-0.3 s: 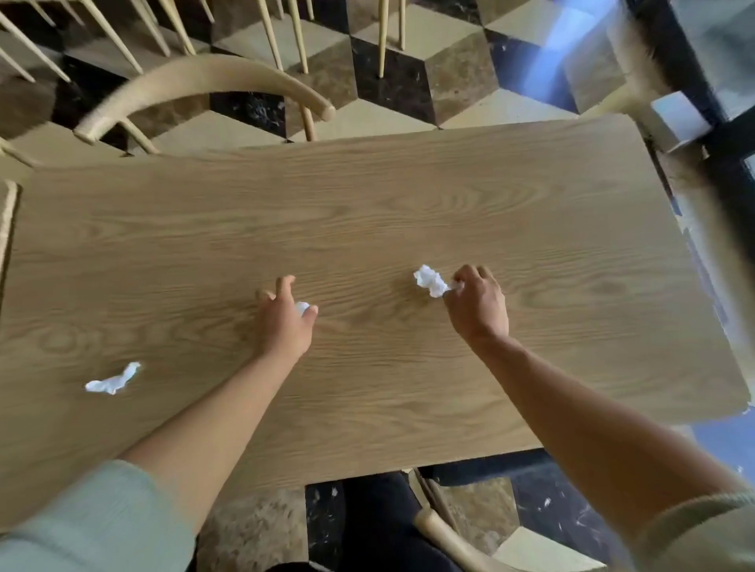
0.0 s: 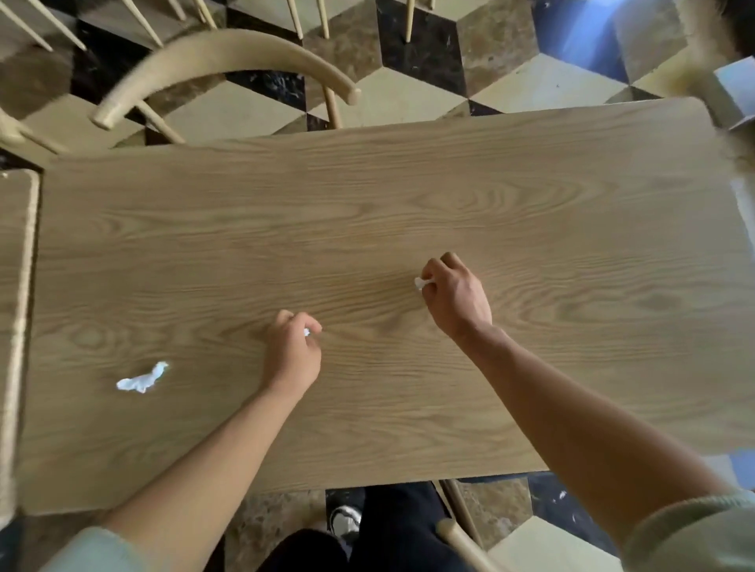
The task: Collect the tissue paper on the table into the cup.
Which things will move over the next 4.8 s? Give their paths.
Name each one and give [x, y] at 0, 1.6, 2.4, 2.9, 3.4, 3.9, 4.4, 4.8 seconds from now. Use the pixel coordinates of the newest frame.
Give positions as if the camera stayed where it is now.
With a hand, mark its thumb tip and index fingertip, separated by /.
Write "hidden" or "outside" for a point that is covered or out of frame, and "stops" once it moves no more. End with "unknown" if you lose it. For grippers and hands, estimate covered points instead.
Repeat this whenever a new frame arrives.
left hand: [298, 342]/[316, 337] outside outside outside outside outside outside outside
right hand: [433, 282]/[428, 281] outside outside outside outside outside outside outside

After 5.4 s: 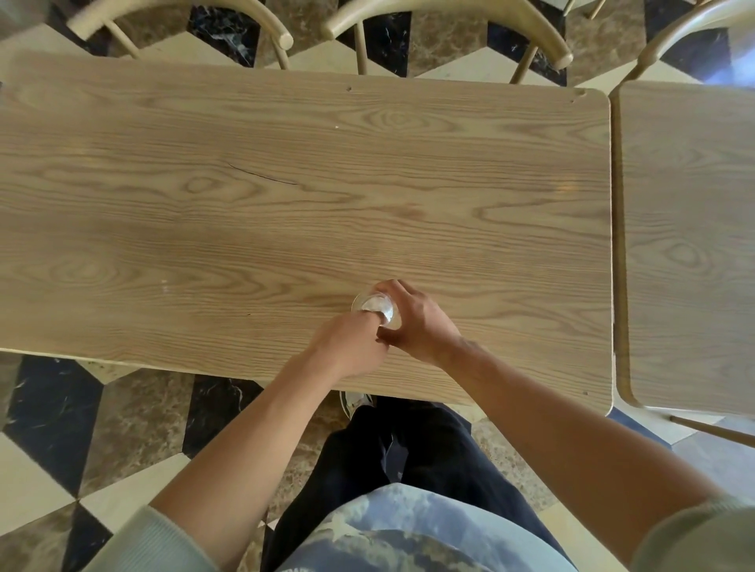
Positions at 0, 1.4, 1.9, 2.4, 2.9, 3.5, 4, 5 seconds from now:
clear plastic cup: [376, 310] outside outside outside outside outside outside outside
left hand: [377, 336]/[381, 322] outside outside outside outside outside outside outside
right hand: [375, 332]/[376, 288] outside outside outside outside outside outside outside

